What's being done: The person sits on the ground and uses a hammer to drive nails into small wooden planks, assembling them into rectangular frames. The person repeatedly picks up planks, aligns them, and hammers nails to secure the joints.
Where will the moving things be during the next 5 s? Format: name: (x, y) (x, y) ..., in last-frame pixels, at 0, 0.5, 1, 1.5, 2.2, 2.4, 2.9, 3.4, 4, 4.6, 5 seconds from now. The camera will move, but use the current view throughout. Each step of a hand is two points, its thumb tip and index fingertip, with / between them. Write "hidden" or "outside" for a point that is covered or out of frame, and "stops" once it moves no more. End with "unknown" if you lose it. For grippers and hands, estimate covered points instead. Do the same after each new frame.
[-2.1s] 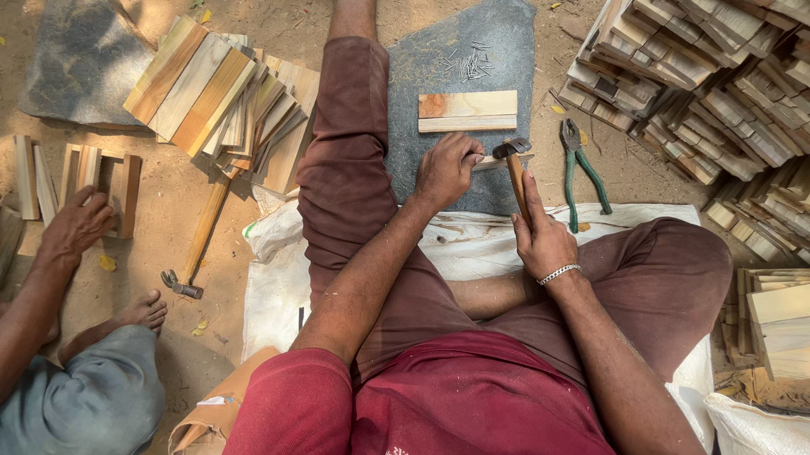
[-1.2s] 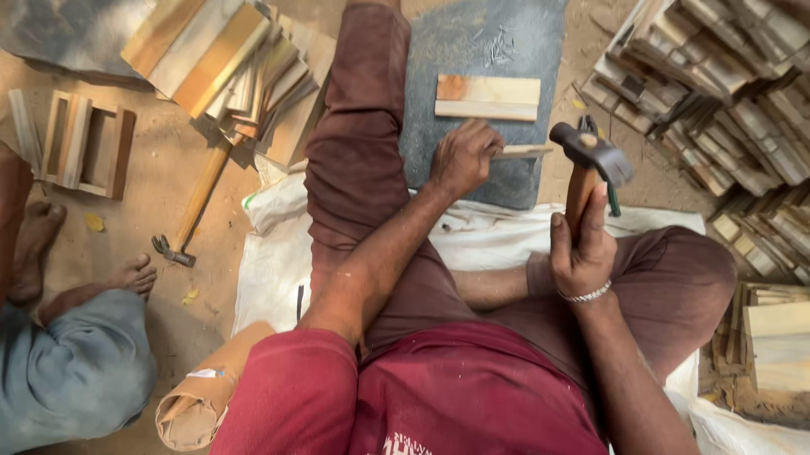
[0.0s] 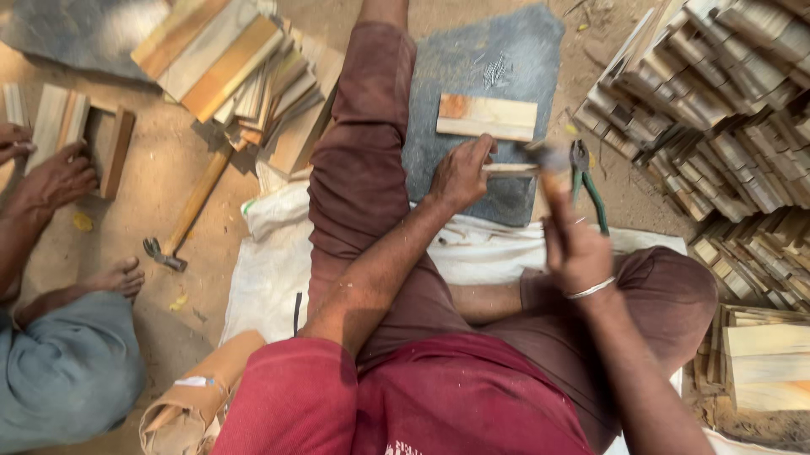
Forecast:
claw hammer with wooden handle: (557, 196) (550, 188) (515, 172) (545, 182) (548, 163) (545, 164) (584, 141) (600, 94) (588, 166) (637, 225) (736, 313)
panel of nailed wooden slats: (502, 168) (499, 186) (494, 180) (501, 181) (493, 189) (490, 189) (499, 196) (500, 191) (500, 175) (513, 180) (512, 184)
narrow pale wooden strip: (485, 130) (485, 130) (485, 130) (491, 125) (496, 154) (493, 155) (495, 159) (497, 154) (504, 153) (515, 170) (514, 175)
left hand: (485, 172)/(490, 151) (485, 180)/(489, 152) (477, 187)/(487, 166) (496, 168)/(492, 127) (464, 168)/(457, 145) (464, 168)/(456, 144) (482, 214)/(485, 166) (480, 211)/(486, 165) (466, 171)/(462, 148) (464, 179)/(468, 171) (471, 181)/(470, 174)
right hand: (543, 218)/(559, 176) (539, 217)/(566, 176) (512, 202)/(527, 162) (529, 204)/(539, 201) (527, 185)/(549, 171) (526, 185)/(550, 171) (569, 161)/(580, 150) (574, 138)/(578, 131) (555, 179)/(563, 176) (586, 227)/(595, 220) (607, 235)/(622, 223)

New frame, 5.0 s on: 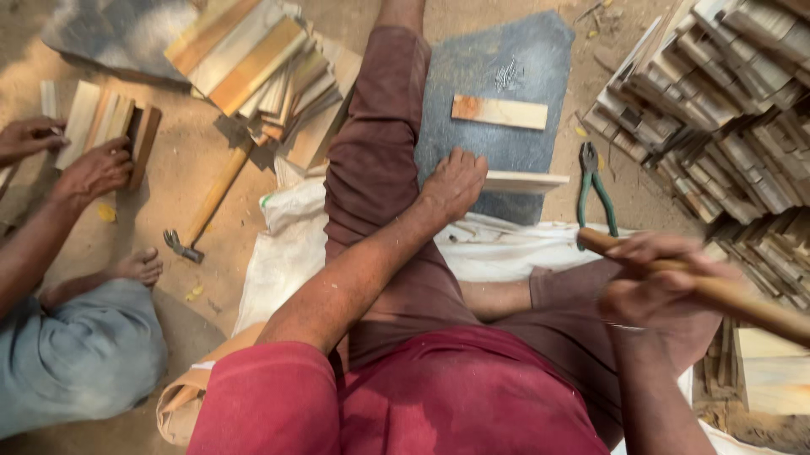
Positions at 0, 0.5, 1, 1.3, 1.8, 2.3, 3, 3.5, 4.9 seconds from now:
claw hammer with wooden handle: (728, 297) (562, 210) (610, 193) (643, 204) (637, 209) (551, 199) (540, 204) (543, 203) (588, 219)
panel of nailed wooden slats: (514, 183) (508, 185) (516, 161) (524, 155) (531, 156) (501, 177) (505, 173) (520, 173) (533, 173)
left hand: (475, 179)/(474, 172) (472, 182)/(482, 164) (519, 160)/(519, 151) (530, 161)/(523, 152) (495, 151)/(497, 146) (464, 175)/(473, 169) (483, 66)/(482, 59) (515, 155)/(515, 154) (511, 168)/(511, 168)
right hand: (606, 224)/(620, 215) (544, 230)/(557, 242) (576, 229)/(571, 227) (595, 228)/(591, 224) (607, 232)/(602, 233) (533, 227)/(552, 231) (530, 225)/(547, 232) (531, 229)/(549, 234) (558, 233)/(571, 228)

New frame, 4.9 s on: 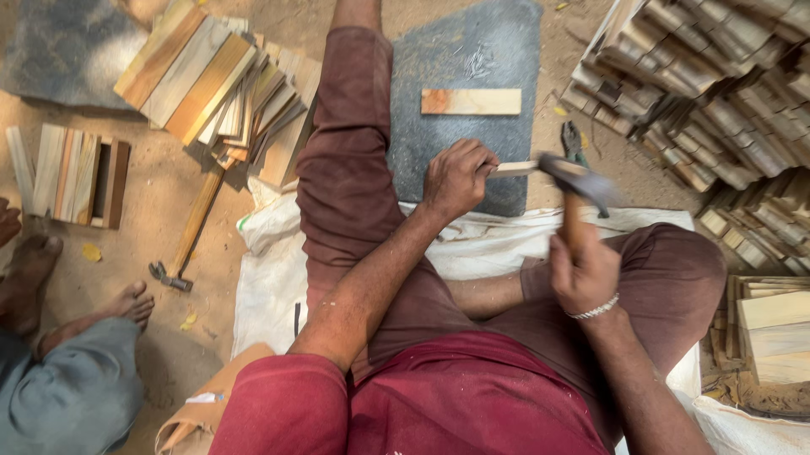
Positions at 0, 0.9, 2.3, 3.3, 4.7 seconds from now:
claw hammer with wooden handle: (573, 215) (536, 194) (547, 171) (527, 144) (562, 114)
panel of nailed wooden slats: (515, 169) (498, 166) (490, 181) stops
pale plank with orange stain: (471, 101) (471, 101) (478, 109) (483, 134) (481, 137)
left hand: (489, 170)/(489, 169) (484, 174)/(488, 150) (483, 140)/(482, 102) (451, 162)/(441, 141) (474, 204)/(467, 141)
right hand: (544, 234)/(557, 226) (538, 234)/(557, 235) (527, 188)/(538, 194) (508, 171)/(527, 157) (545, 135)/(551, 127)

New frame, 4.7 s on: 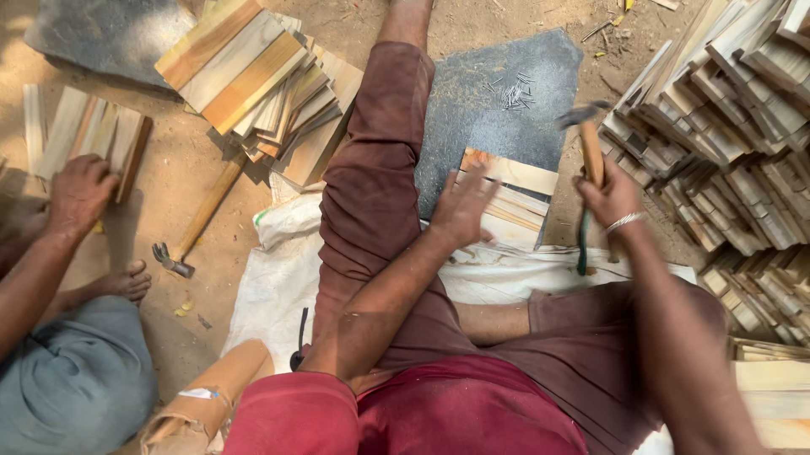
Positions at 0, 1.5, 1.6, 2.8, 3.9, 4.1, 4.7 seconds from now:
claw hammer with wooden handle: (592, 162) (713, 339) (577, 257) (704, 310) (741, 344) (577, 259) (545, 358)
panel of nailed wooden slats: (506, 215) (519, 206) (518, 206) (617, 228) (518, 207) (512, 205) (611, 271)
pale plank with orange stain: (510, 171) (522, 195) (521, 197) (621, 223) (520, 196) (513, 196) (576, 241)
left hand: (491, 234)/(495, 172) (465, 198)/(479, 194) (467, 197)/(481, 193) (616, 230)/(622, 215) (473, 206)/(471, 201) (470, 207)/(468, 200) (570, 311)/(567, 297)
right hand: (572, 179)/(579, 172) (597, 276)/(597, 264) (575, 270)/(582, 264) (659, 308)/(649, 305) (623, 298)/(634, 284) (542, 283)/(554, 282) (597, 315)/(629, 307)

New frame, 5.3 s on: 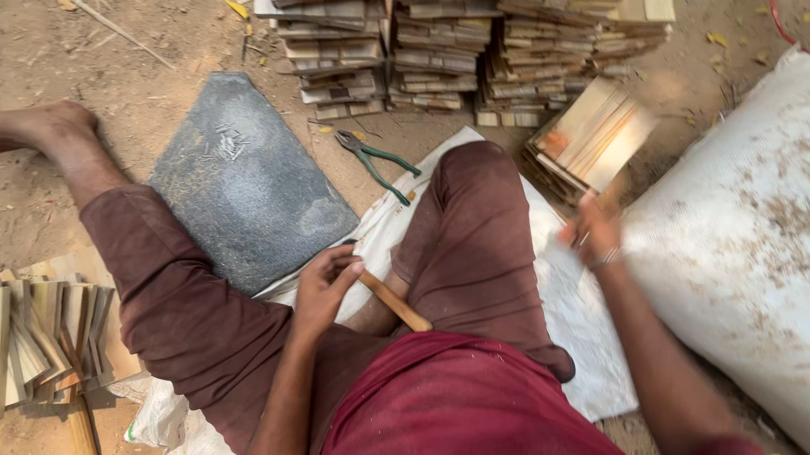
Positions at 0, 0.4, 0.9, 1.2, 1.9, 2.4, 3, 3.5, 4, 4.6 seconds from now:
left hand: (358, 266)/(352, 248) (223, 285)/(153, 276) (230, 362)/(132, 393) (239, 333)/(159, 342) (188, 246)/(131, 232) (193, 266)/(146, 259) (259, 287)/(249, 297) (292, 260)/(281, 253) (293, 261)/(280, 254) (290, 262)/(276, 248)
right hand: (584, 181)/(573, 193) (498, 189)/(531, 155) (270, 358)/(217, 320) (312, 288)/(292, 254) (292, 289)/(279, 264) (296, 288)/(283, 262) (300, 282)/(291, 258) (302, 265)/(294, 247) stops

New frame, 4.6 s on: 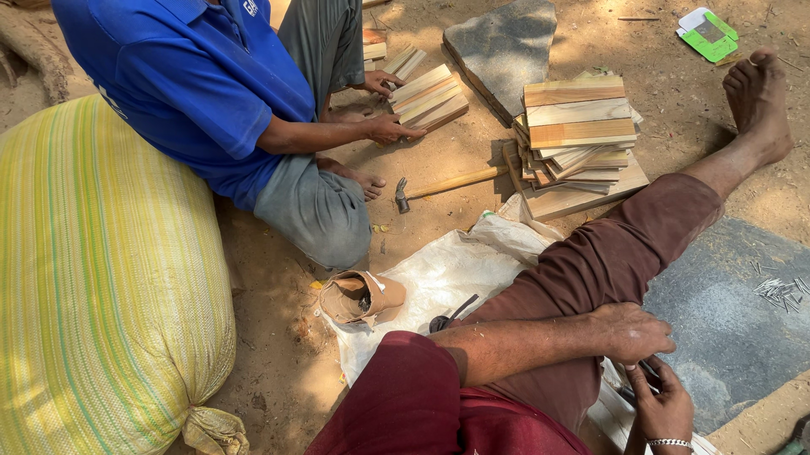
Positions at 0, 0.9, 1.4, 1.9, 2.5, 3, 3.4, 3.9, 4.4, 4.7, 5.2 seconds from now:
set of orange and pale planks: (578, 112) (578, 112) (578, 112) (578, 112) (569, 92) (555, 109) (609, 138) (739, 373) (730, 362) (755, 352) (718, 366)
left hand: (645, 365)/(660, 351) (643, 361)/(665, 349) (642, 364)/(671, 348) (586, 205)/(578, 171) (558, 167)/(518, 92) (556, 168)/(517, 108) (591, 203)/(564, 121) (685, 394)/(713, 317) (671, 377)/(694, 309) (721, 329)/(700, 285) (659, 359)/(672, 320)
right hand: (628, 367)/(645, 361) (627, 366)/(643, 360) (629, 369)/(637, 359) (691, 314)/(718, 302) (727, 126)/(661, 111) (579, 126)/(611, 92) (644, 165)/(678, 125) (749, 411)/(806, 401) (703, 408)/(779, 390) outside (727, 418)/(783, 435)

